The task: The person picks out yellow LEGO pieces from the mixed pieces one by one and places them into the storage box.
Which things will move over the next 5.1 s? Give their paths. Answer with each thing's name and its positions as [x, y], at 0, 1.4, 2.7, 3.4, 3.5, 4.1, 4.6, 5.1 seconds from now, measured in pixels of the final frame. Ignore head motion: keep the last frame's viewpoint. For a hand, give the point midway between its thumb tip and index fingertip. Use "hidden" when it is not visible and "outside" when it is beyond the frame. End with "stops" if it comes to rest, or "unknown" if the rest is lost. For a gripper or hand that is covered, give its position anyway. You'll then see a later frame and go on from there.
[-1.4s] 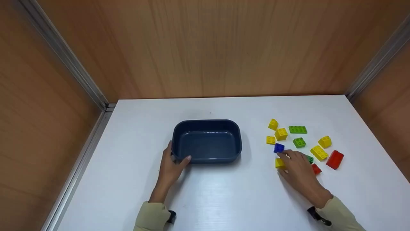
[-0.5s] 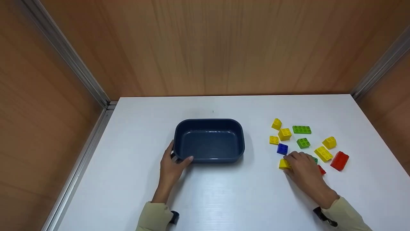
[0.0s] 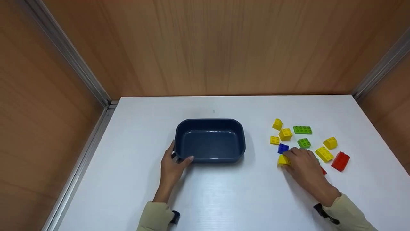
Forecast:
yellow sloped LEGO brick: [283, 160] [247, 136] [225, 132] [213, 132] [212, 131] [204, 131] [198, 132] [192, 135]
right hand: [281, 162] [243, 137] [220, 132] [210, 132] [209, 131] [201, 131] [195, 132] [189, 135]

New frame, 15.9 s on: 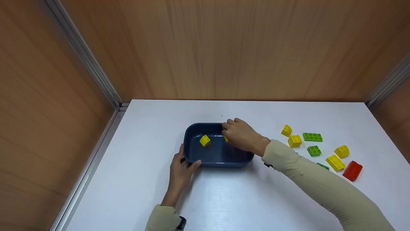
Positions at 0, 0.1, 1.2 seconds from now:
small flat yellow square LEGO piece: [226, 139] [225, 139] [218, 140]

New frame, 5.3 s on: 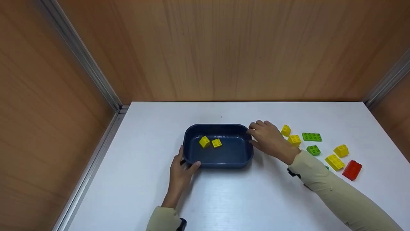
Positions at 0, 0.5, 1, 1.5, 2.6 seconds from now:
right hand: [245, 138] [262, 134] [274, 133] [280, 131] [283, 129]

